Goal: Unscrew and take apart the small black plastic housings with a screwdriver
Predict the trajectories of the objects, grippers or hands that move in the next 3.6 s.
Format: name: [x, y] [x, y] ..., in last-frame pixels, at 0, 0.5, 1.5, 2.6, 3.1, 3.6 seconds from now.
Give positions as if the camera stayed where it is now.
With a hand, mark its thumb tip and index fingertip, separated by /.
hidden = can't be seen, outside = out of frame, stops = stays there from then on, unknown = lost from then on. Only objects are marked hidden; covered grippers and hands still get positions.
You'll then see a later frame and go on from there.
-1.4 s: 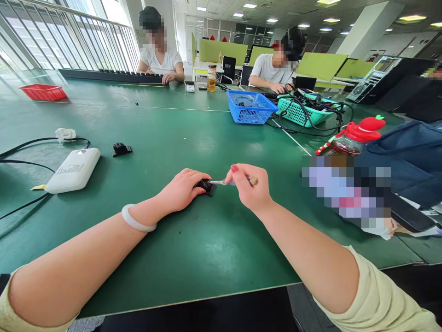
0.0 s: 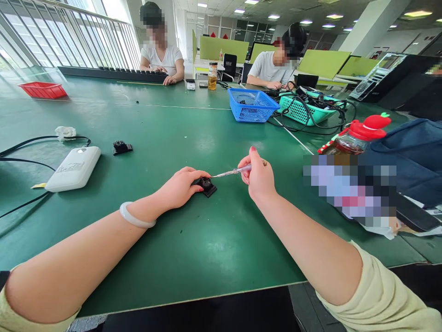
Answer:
right hand: [249, 146]/[241, 170] [237, 148]/[242, 167] [237, 154]/[239, 166] [236, 161]/[239, 168] stops

